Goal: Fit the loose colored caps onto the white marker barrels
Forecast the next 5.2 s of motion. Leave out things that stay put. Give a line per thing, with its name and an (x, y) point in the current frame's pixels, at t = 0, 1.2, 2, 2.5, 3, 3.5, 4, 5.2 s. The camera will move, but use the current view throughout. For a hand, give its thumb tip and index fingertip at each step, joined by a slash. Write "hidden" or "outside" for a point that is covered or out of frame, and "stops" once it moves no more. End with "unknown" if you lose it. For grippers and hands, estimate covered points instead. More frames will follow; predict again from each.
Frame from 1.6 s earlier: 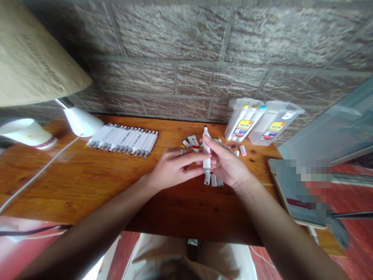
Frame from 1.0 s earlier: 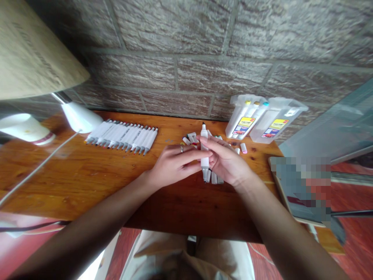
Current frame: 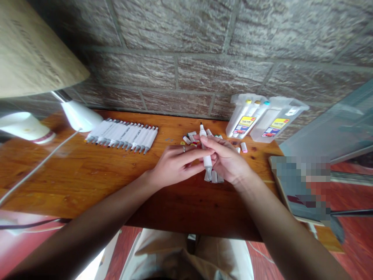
white marker barrel: (206, 149) (206, 148) (208, 150) (207, 148) (206, 150) (206, 148) (204, 149) (229, 137)
left hand: (205, 163)/(213, 155) (205, 161)/(217, 156) (206, 164)/(216, 160) (205, 163)/(214, 159) (206, 164)/(212, 157) (205, 161)/(213, 156) (206, 162)/(211, 156) (200, 148)/(201, 148)
right hand: (199, 138)/(195, 140) (202, 138)/(198, 137) (204, 137)/(200, 139) (204, 137)/(196, 133) (203, 140)/(196, 135) (204, 137)/(197, 133) (203, 138)/(194, 136) (225, 124)/(224, 129)

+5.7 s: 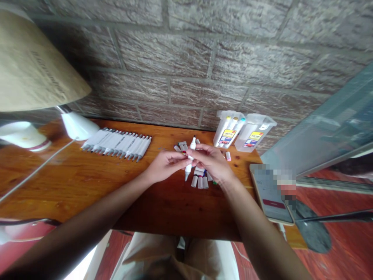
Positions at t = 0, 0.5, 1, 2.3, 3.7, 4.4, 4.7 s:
white marker barrel: (190, 158) (182, 147) (174, 143) (166, 137) stops
white cap with purple end: hidden hidden hidden hidden (186, 161) (182, 171) (181, 172)
left hand: (192, 164)/(192, 165) (182, 149)/(186, 148) (178, 145)/(179, 141) (169, 136)/(171, 135) (170, 137)/(172, 137) stops
right hand: (187, 153)/(187, 152) (212, 158)/(212, 154) (211, 160)/(212, 157) (175, 171)/(177, 169) (188, 164)/(188, 160) (186, 173)/(182, 171) (196, 159)/(190, 153)

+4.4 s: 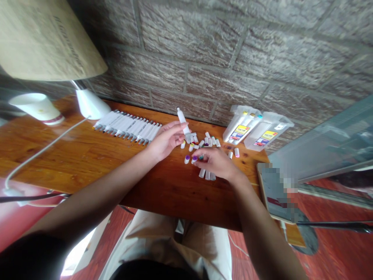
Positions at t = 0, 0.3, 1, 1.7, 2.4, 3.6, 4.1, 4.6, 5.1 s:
white marker barrel: (183, 124) (184, 123) (185, 124) (182, 122) (185, 124) (192, 129) (191, 128) (191, 131) (186, 124)
white cap with purple end: hidden hidden hidden (201, 144) (199, 146) (198, 150) (199, 148) (199, 147) (190, 161)
left hand: (188, 126)/(187, 126) (188, 126)/(188, 127) (189, 127)/(188, 128) (187, 125)/(186, 126) (191, 131)/(191, 126) (197, 137)/(196, 132) (196, 136)/(196, 131) (193, 134)/(195, 128) (187, 127)/(190, 120)
right hand: (195, 163)/(191, 160) (206, 151)/(201, 144) (206, 148)/(205, 148) (200, 149)/(200, 141) (199, 152)/(198, 142) (196, 155)/(197, 146) (197, 155)/(197, 145) (198, 153)/(200, 142) (189, 167)/(190, 160)

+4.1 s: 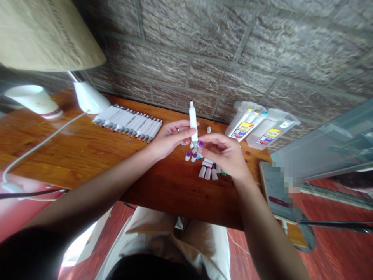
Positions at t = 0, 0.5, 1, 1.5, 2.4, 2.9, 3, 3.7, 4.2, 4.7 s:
white marker barrel: (193, 124) (192, 128) (188, 120) (190, 126) (237, 142) (235, 148) (236, 147) (236, 134) (236, 138) (237, 139)
white cap with purple end: (200, 145) (201, 144) (190, 158) (187, 170) (187, 170) (188, 167) (192, 162) (196, 137) stops
left hand: (198, 133)/(198, 128) (194, 130)/(197, 124) (189, 123)/(192, 116) (192, 129)/(195, 124) (193, 170)/(196, 161) (191, 174)/(194, 172) (194, 168)/(197, 165) (199, 144)/(199, 135) (199, 138)/(198, 131) (199, 140)/(198, 132)
right hand: (198, 152)/(199, 142) (200, 150)/(202, 139) (190, 165)/(191, 157) (193, 165)/(190, 158) (235, 120)/(231, 138) (233, 117)/(234, 141) (235, 115)/(234, 141) (228, 129)/(229, 128) (221, 129)/(218, 133) (220, 130)/(218, 134)

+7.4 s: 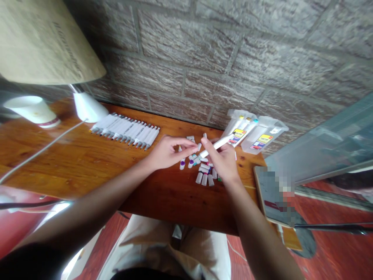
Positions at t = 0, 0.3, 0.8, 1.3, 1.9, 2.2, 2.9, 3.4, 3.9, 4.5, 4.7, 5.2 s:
white marker barrel: (216, 146) (209, 146) (191, 126) (183, 121) (177, 117) (179, 119) (176, 119) (177, 118) (176, 120) (181, 122) (182, 128) (181, 123)
white cap with purple end: (191, 163) (191, 163) (191, 163) (191, 163) (191, 163) (191, 163) hidden hidden hidden hidden (198, 153) (194, 150)
white cap with purple end: (181, 149) (182, 156) stops
white cap with purple end: hidden hidden hidden (203, 147) (203, 141) (204, 144) (188, 168) stops
left hand: (197, 150)/(198, 148) (202, 164)/(201, 159) (192, 141)/(192, 130) (184, 131)/(184, 126) (179, 126)/(180, 123) (180, 128)/(181, 124) (177, 124)/(179, 122) (178, 125)/(179, 123) (178, 125)/(178, 123) (181, 130)/(181, 128) (184, 132)/(183, 131) (184, 131)/(183, 130)
right hand: (202, 139)/(205, 152) (193, 145)/(200, 155) (205, 142)/(203, 143) (203, 149)/(200, 149) (203, 144)/(202, 137) (201, 147)/(198, 141) (187, 172)/(185, 168) (188, 172)/(185, 168) (195, 169)/(195, 169) (197, 153)/(196, 158) (201, 145)/(198, 153) (195, 150)/(194, 151)

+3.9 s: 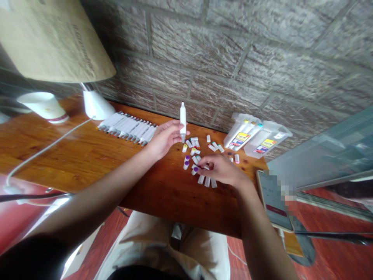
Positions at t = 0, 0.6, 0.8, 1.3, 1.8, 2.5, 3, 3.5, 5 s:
white marker barrel: (183, 121) (187, 123) (188, 130) (188, 124) (187, 126) (189, 127) (189, 130) (183, 124) (189, 128)
white cap with purple end: hidden hidden (203, 154) (199, 151) (193, 159) (195, 162) (197, 157) (208, 143) (199, 146)
left hand: (185, 126)/(184, 124) (188, 132)/(187, 130) (191, 134)/(189, 133) (191, 132)/(189, 131) (191, 133)/(189, 131) (192, 134)/(190, 133) (191, 134)/(193, 130) (188, 129)/(185, 127) (195, 137)/(196, 131)
right hand: (199, 170)/(198, 170) (201, 154)/(200, 159) (206, 147)/(203, 154) (200, 152)/(199, 152) (195, 163)/(192, 162) (198, 166)/(192, 162) (198, 158)/(197, 155) (207, 147)/(208, 143) (198, 152)/(194, 149)

